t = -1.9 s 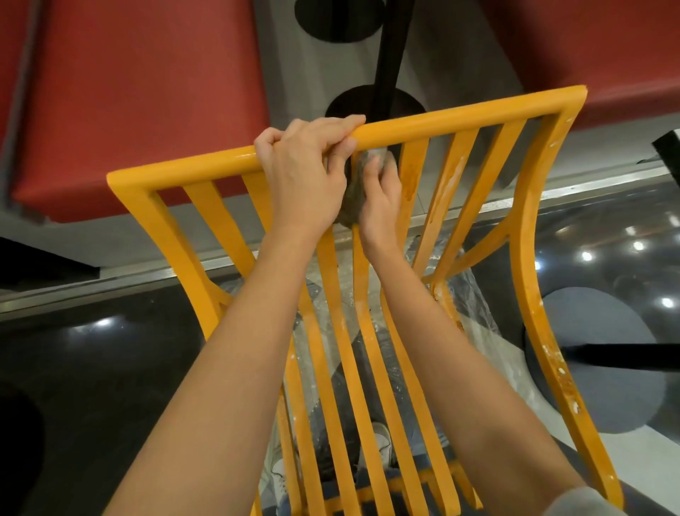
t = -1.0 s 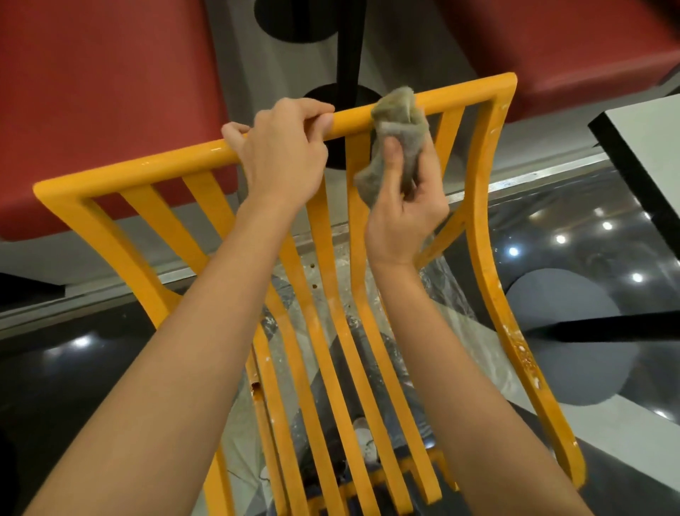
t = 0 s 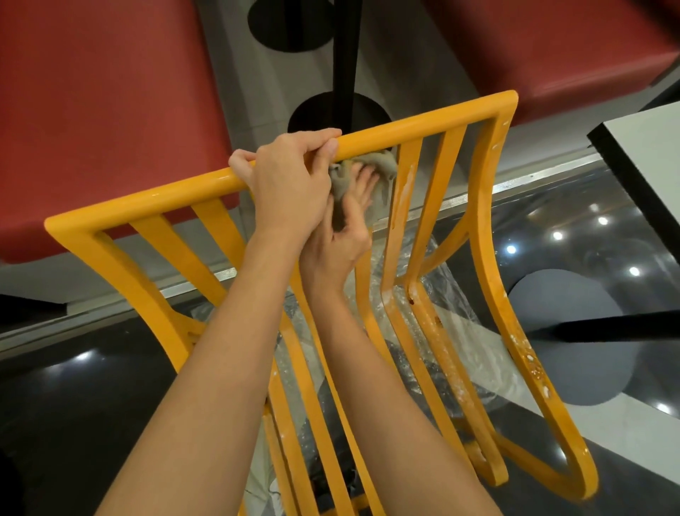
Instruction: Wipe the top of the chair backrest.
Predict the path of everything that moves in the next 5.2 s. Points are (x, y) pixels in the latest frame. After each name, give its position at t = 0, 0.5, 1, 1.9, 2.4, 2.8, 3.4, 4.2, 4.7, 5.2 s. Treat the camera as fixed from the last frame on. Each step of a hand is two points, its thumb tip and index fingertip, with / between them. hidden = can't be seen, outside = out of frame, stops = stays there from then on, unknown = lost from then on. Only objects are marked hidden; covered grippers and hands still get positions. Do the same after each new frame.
gray cleaning cloth: (359, 173) (371, 173) (367, 200) (373, 244) (367, 227) (356, 231) (432, 146) (412, 200) (415, 186) (405, 238)
left hand: (326, 129)/(337, 121) (327, 130)/(338, 124) (327, 130)/(335, 125) (328, 129)/(337, 122) (327, 129)/(336, 123) (326, 129)/(336, 123) (409, 123)/(428, 101) (407, 119)/(430, 101) stops
right hand: (330, 191)/(358, 172) (366, 174)/(359, 172) (364, 190)/(342, 201) (371, 227)/(353, 228) (363, 229)/(342, 232) (381, 227)/(366, 230) (398, 148)/(389, 141) (393, 191)/(383, 184) (403, 180)/(377, 186) (404, 235)/(389, 244)

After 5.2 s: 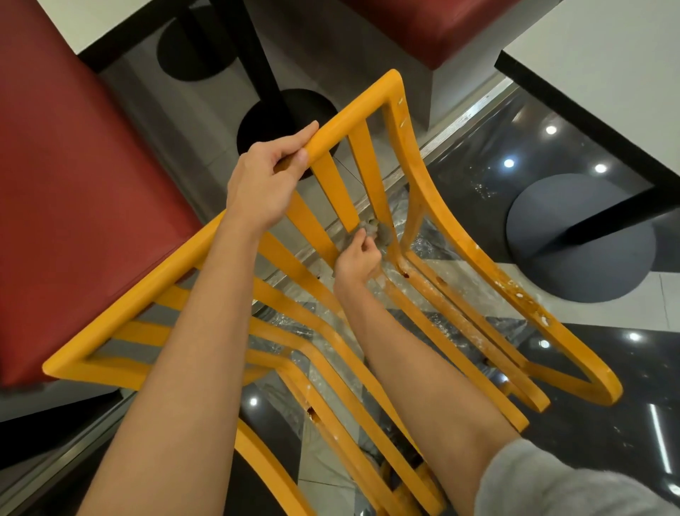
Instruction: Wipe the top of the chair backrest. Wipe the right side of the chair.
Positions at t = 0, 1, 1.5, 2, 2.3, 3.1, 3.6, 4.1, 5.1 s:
gray cleaning cloth: (363, 234) (364, 263) (366, 116) (376, 170) (371, 159) (374, 223) (369, 195) (302, 117) (384, 64)
left hand: (301, 148)/(315, 118) (301, 148)/(313, 121) (305, 150)/(318, 119) (303, 147)/(316, 119) (304, 147)/(319, 117) (304, 146)/(317, 113) (303, 145)/(315, 116) (301, 139)/(287, 114) (299, 147)/(281, 119)
right hand: (363, 231)/(350, 247) (374, 246)/(360, 261) (340, 142)/(351, 123) (358, 174)/(339, 188) (352, 171)/(337, 177) (393, 210)/(375, 217) (384, 180)/(370, 188) (309, 107)/(319, 129) (393, 27)/(394, 65)

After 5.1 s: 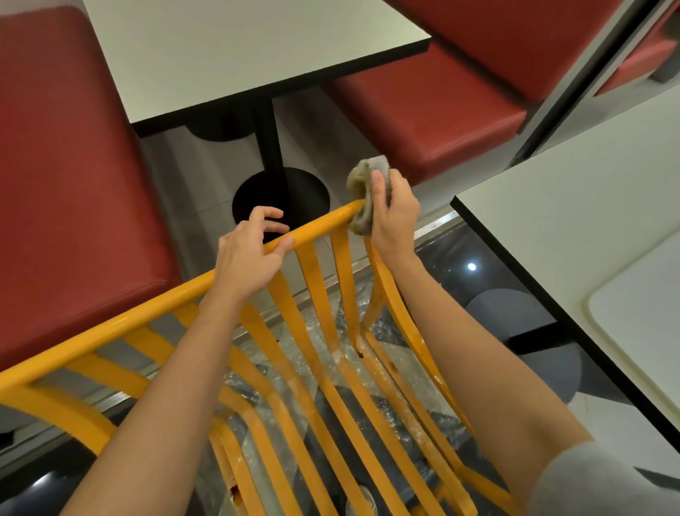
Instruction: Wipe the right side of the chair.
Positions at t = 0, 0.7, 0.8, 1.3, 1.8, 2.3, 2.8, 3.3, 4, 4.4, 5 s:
gray cleaning cloth: (367, 191) (373, 214) (374, 214) (368, 207) (365, 196) (366, 199) (422, 217) (372, 234) (354, 226) (364, 255) (367, 249)
left hand: (290, 233)/(281, 209) (350, 203)/(360, 190) (349, 203)/(359, 189) (348, 204)/(358, 191) (350, 206)/(352, 197) (349, 207)/(350, 200) (350, 206)/(352, 201) (350, 206)/(351, 203) (351, 207)/(351, 204) (350, 207)/(352, 204) (339, 231)/(346, 194)
right hand: (376, 172)/(374, 193) (376, 229)/(376, 220) (381, 224)/(374, 226) (376, 206)/(367, 203) (378, 195)/(362, 200) (380, 203)/(361, 207) (458, 205)/(434, 210) (390, 213)/(376, 218) (382, 200)/(370, 197) (390, 217)/(371, 225) (374, 237)/(374, 227)

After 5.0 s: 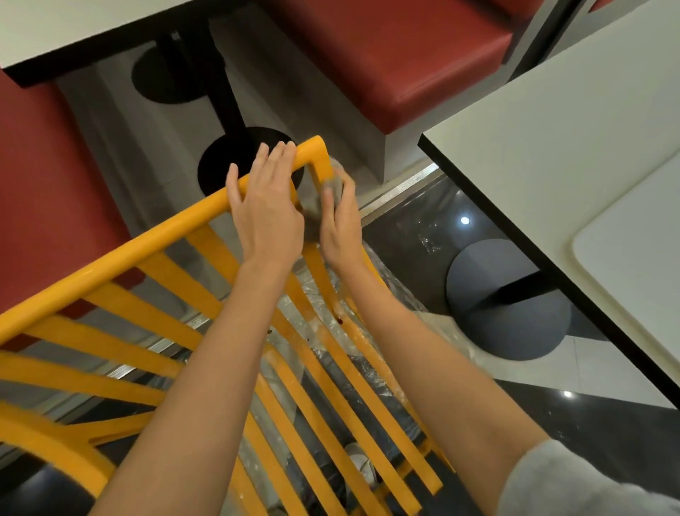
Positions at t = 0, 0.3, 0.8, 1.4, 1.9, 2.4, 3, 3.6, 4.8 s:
gray cleaning cloth: (321, 205) (335, 260) (382, 304) (356, 260) (367, 276) (367, 277) (378, 291) (398, 321) (402, 327)
left hand: (279, 185)/(282, 138) (278, 187)/(283, 139) (276, 185)/(283, 139) (275, 187)/(282, 138) (273, 202)/(283, 139) (299, 209)/(297, 157) (353, 303)/(371, 260) stops
right hand: (326, 190)/(328, 179) (348, 221)/(343, 233) (391, 267)/(388, 283) (369, 244)/(361, 257) (374, 269)/(370, 265) (367, 273)/(372, 273) (375, 293)/(381, 284) (400, 315)/(409, 315) (413, 322)/(415, 318)

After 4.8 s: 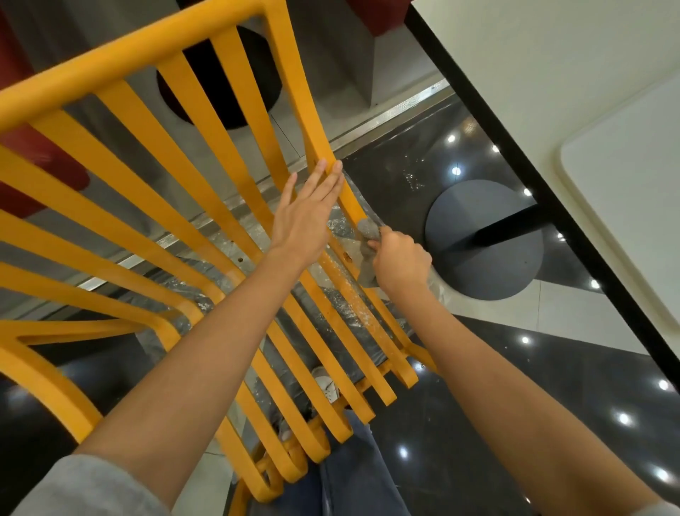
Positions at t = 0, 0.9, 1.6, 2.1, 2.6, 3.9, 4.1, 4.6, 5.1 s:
gray cleaning cloth: (369, 245) (406, 236) (425, 306) (388, 252) (384, 246) (349, 180) (389, 241) (397, 252) (449, 347)
left hand: (313, 219)/(340, 164) (330, 221)/(339, 171) (356, 267)/(369, 254) (348, 268)/(371, 256) (359, 267)/(374, 254) (402, 287)/(366, 253) (402, 283)/(367, 252) stops
right hand: (381, 240)/(383, 237) (412, 210)/(408, 219) (420, 326)/(418, 300) (388, 249)/(392, 232) (385, 239)/(383, 239) (347, 182)/(345, 190) (384, 241)/(385, 256) (389, 242)/(386, 258) (447, 353)/(443, 329)

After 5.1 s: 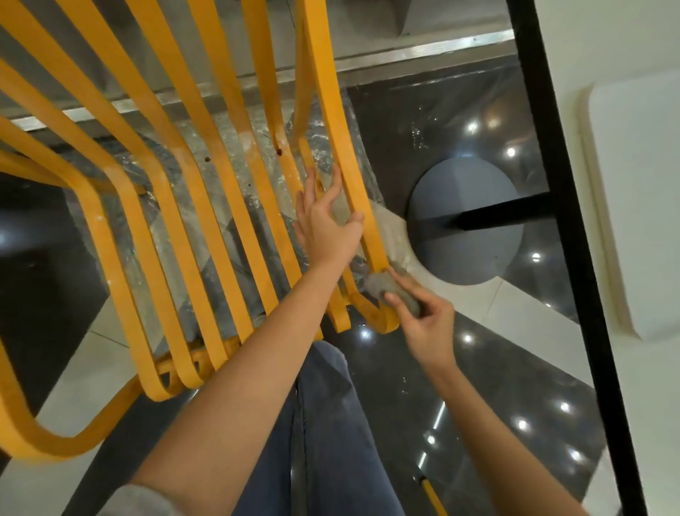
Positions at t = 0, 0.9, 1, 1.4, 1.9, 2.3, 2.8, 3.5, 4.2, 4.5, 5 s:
gray cleaning cloth: (389, 290) (386, 273) (391, 311) (354, 207) (364, 248) (343, 241) (301, 110) (346, 232) (376, 282) (357, 267) (369, 324)
left hand: (360, 210)/(339, 165) (360, 210)/(331, 176) (344, 219)/(329, 203) (323, 279)/(347, 254) (291, 251)/(322, 235) (302, 221)/(337, 214) (314, 112)/(306, 104) (346, 216)/(352, 213) (358, 262)/(387, 262) (349, 247)/(372, 242) (374, 314)/(379, 307)
right hand: (385, 296)/(389, 271) (381, 283)/(384, 260) (387, 327)/(382, 303) (351, 214)/(351, 188) (384, 214)/(369, 219) (349, 196)/(358, 199) (366, 213)/(369, 188) (364, 216)/(364, 191) (357, 207)/(366, 186) stops

